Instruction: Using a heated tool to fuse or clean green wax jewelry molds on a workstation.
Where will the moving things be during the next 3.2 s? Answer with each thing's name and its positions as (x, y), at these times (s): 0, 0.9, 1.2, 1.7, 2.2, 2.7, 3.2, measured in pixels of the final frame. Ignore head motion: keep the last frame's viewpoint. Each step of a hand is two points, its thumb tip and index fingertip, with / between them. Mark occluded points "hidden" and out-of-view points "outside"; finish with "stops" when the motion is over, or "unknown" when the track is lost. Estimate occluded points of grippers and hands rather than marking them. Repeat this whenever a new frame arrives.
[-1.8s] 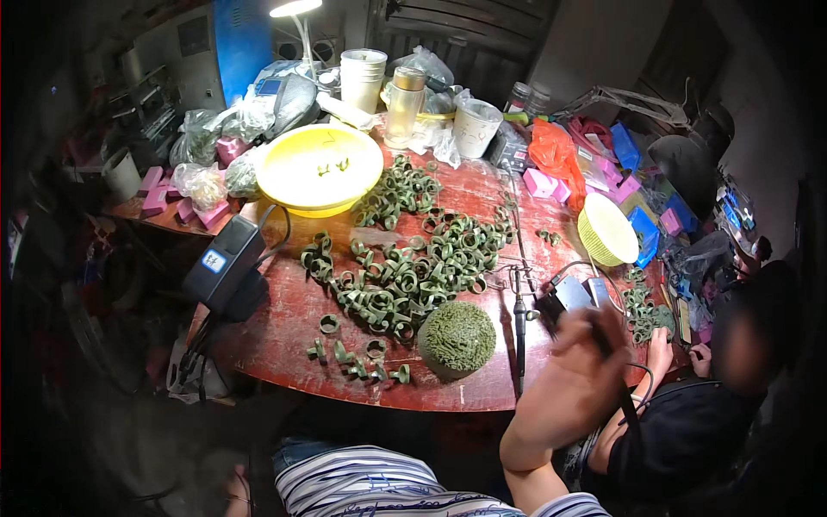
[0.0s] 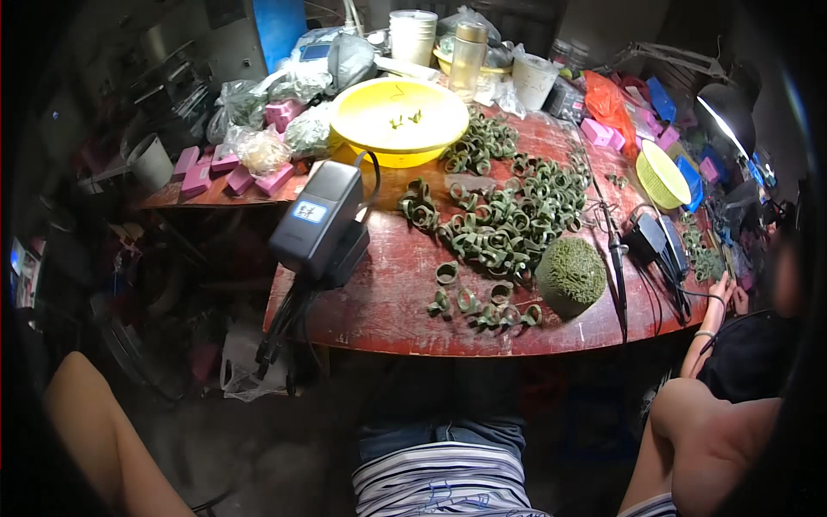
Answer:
black soldering iron: (616, 262) (616, 262) (616, 262) (616, 262) (639, 266) (592, 324) (594, 326)
slim metal carving knife: hidden (667, 361) (659, 325) (630, 307) (656, 348) (596, 384) (592, 396)
green wax ring mold: (439, 304) (439, 304) (439, 304) (439, 304) (437, 300) (453, 306) (467, 308)

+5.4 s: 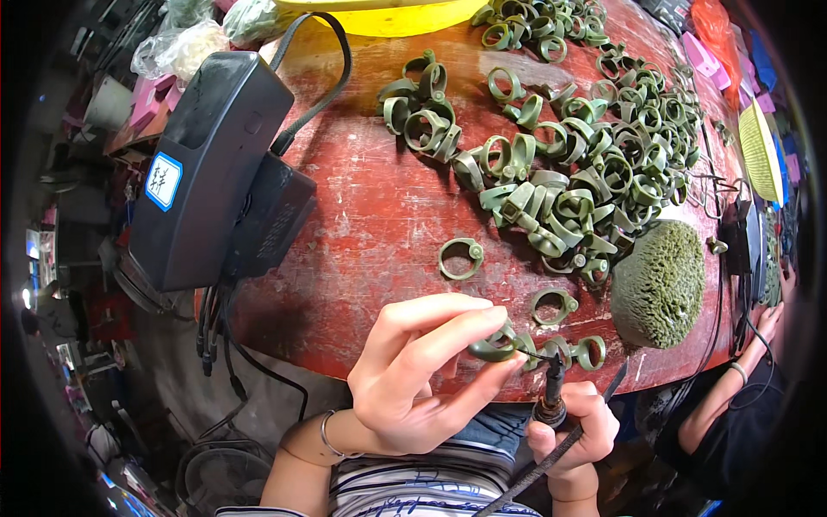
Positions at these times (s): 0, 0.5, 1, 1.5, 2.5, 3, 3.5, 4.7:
black soldering iron: (550, 402) (645, 382) (641, 376) (545, 405) (539, 404) (536, 404) (540, 404) (636, 353)
slim metal carving knife: (556, 454) (602, 450) (609, 443) (566, 447) (565, 445) (565, 444) (567, 443) (602, 437)
green wax ring mold: (492, 345) (469, 355) (474, 355) (482, 370) (485, 373) (482, 372) (485, 374) (458, 330)
left hand: (507, 358)/(493, 310) (498, 379)/(458, 346) (478, 387)/(475, 342) (485, 396)/(474, 364) (495, 400)/(477, 367) (493, 400)/(476, 367) (495, 401)/(479, 369) (427, 345)/(450, 329)
right hand: (505, 425)/(549, 397) (614, 394)/(632, 398) (616, 388)/(628, 394) (513, 437)/(546, 404) unknown

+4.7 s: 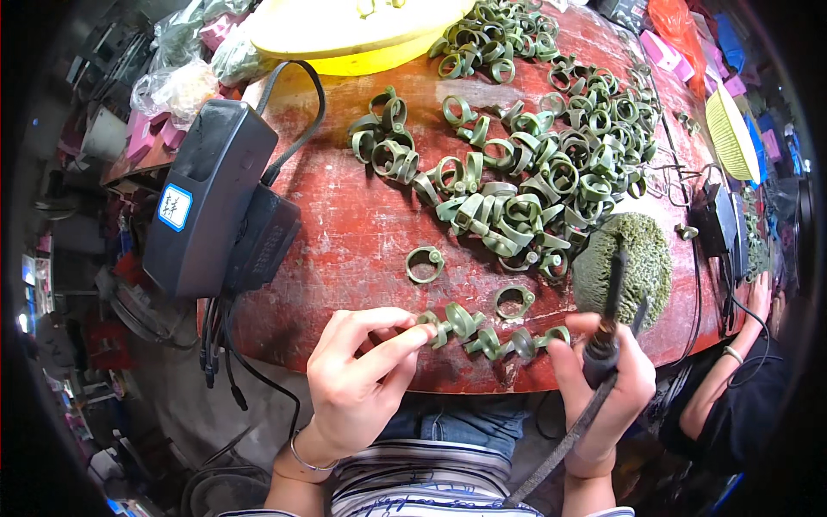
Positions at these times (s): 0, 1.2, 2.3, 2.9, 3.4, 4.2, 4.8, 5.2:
black soldering iron: (603, 339) (685, 347) (683, 336) (681, 337) (639, 400) (634, 400) (634, 401) (640, 399)
slim metal carving knife: (580, 421) (659, 441) (701, 401) (696, 400) (672, 446) stops
green wax ring mold: (513, 302) (542, 377) (513, 381) (516, 384) (535, 376) (540, 381) stops
left hand: (406, 346)/(422, 328) (543, 405)/(547, 354) (524, 399)/(523, 352) (527, 402)/(527, 351) (527, 397)/(532, 349) (532, 395)/(541, 350) stops
right hand: (544, 349)/(578, 325) (655, 362)/(647, 356) (694, 374)/(706, 329) (689, 380)/(704, 332) (654, 418)/(660, 385) (653, 417)/(654, 386) (650, 419)/(656, 387) (656, 414)/(660, 383)

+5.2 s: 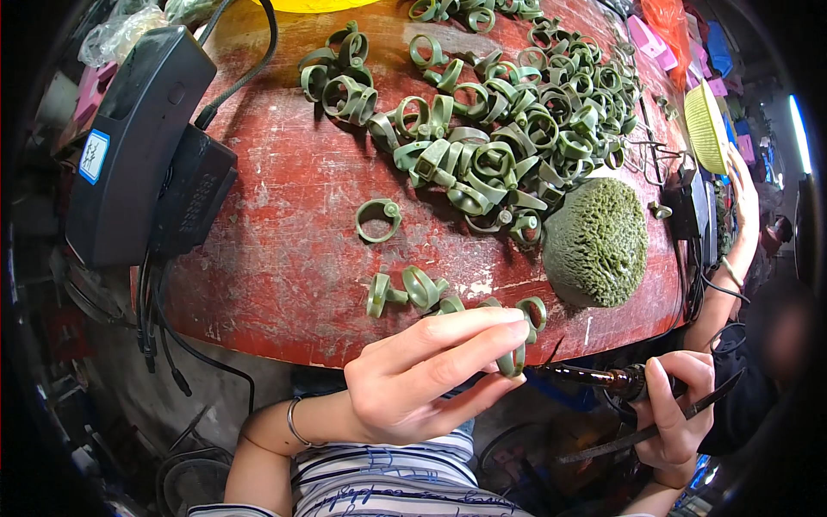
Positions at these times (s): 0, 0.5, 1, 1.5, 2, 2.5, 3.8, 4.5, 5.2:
black soldering iron: (620, 380) (633, 373) (643, 342) (612, 329) (607, 364) (554, 366) (600, 357) (598, 354) (549, 368)
slim metal carving knife: (653, 430) (654, 430) (625, 416) (608, 400) (603, 421) (570, 415) (593, 413) (593, 412) (566, 416)
green wax ring mold: (512, 359) (510, 359) (501, 351) (489, 344) (500, 340) (497, 335) (498, 332) (488, 329) (495, 329)
left hand: (505, 371)/(521, 323) (507, 372)/(517, 323) (494, 364)/(508, 319) (488, 362)/(494, 316) (495, 353)/(509, 312) (495, 343)/(512, 304) (492, 349)/(499, 301) (487, 343)/(492, 299) (496, 338)/(507, 297)
right hand: (635, 395)/(644, 365) (642, 390)/(661, 353) (625, 362)/(638, 350) (596, 352)/(614, 342) (589, 380)/(591, 358) (528, 391)/(552, 357) (596, 373)/(578, 354) (581, 371)/(583, 353) (521, 394)/(545, 360)

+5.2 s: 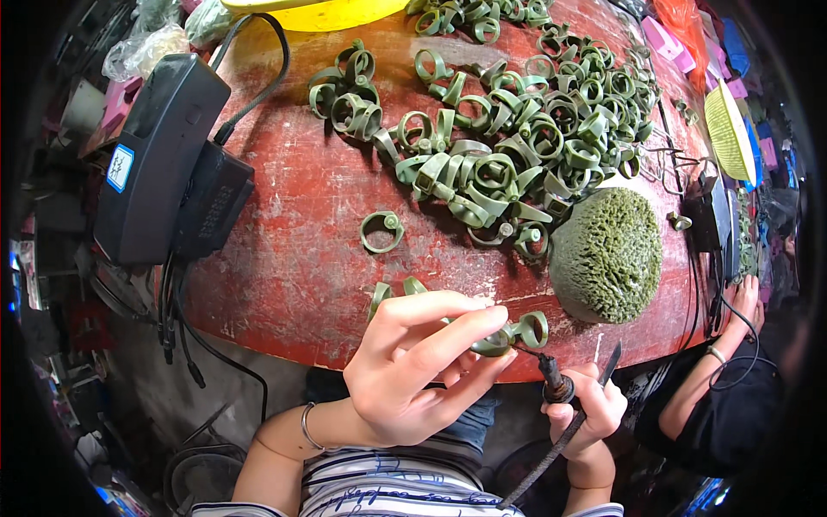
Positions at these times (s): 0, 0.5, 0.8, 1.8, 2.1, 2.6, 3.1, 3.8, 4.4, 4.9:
black soldering iron: (556, 384) (558, 383) (562, 384) (562, 385) (558, 383) (577, 382) (623, 351) (616, 349) (610, 348) (563, 380)
slim metal carving knife: (569, 434) (570, 433) (571, 433) (571, 433) (571, 432) (575, 435) (605, 422) (600, 421) (599, 424) (574, 432)
green wax ring mold: (492, 341) (497, 341) (497, 343) (495, 341) (494, 340) (493, 342) (492, 340) (489, 354) (478, 330) (492, 333)
left hand: (496, 351)/(502, 310) (499, 353)/(504, 310) (498, 353)/(504, 311) (498, 351)/(504, 308) (498, 352)/(503, 308) (488, 359)/(491, 311) (496, 364)/(490, 309) (502, 373)/(485, 329) (493, 368)/(498, 324) (495, 359)/(487, 308)
right hand: (525, 409)/(553, 376) (528, 407)/(554, 378) (532, 407)/(553, 378) (529, 409)/(553, 377) (528, 408)/(553, 377) (555, 400)/(557, 379) (618, 362)/(605, 378) (606, 359)/(604, 367) (595, 365)/(599, 363) (542, 403)/(556, 377)

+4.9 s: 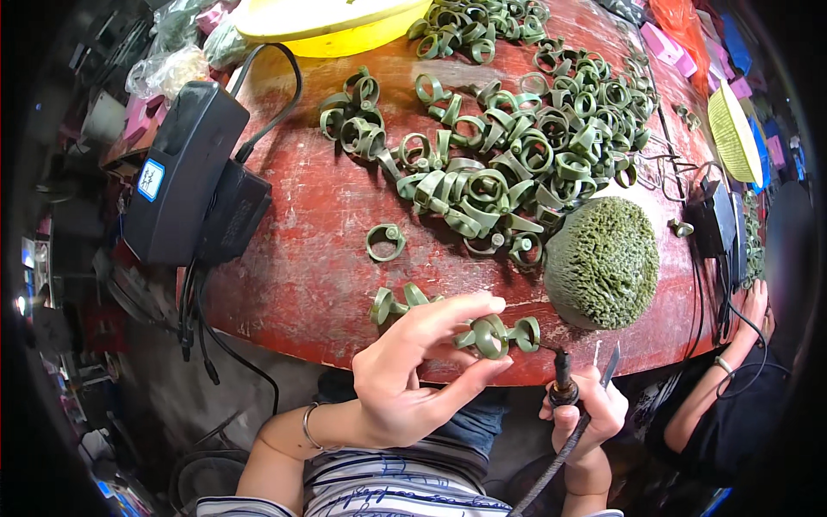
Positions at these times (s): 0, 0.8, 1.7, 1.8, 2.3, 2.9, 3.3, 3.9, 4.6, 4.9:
black soldering iron: (562, 386) (555, 387) (573, 390) (597, 381) (622, 356) (556, 387) stops
slim metal carving knife: (572, 438) (570, 434) (580, 435) (589, 437) (608, 428) (567, 439) stops
left hand: (490, 361)/(482, 312) (496, 358)/(488, 310) (491, 357)/(481, 304) (491, 356)/(482, 304) (491, 354)/(488, 303) (481, 354)/(479, 300) (478, 352)/(478, 295) (477, 354)/(478, 293) (489, 353)/(485, 295) unknown
right hand: (540, 408)/(556, 383) (525, 409)/(551, 384) (554, 408)/(561, 385) (587, 400)/(581, 382) (617, 368)/(608, 386) (528, 415)/(549, 386) (521, 411)/(546, 381) stops

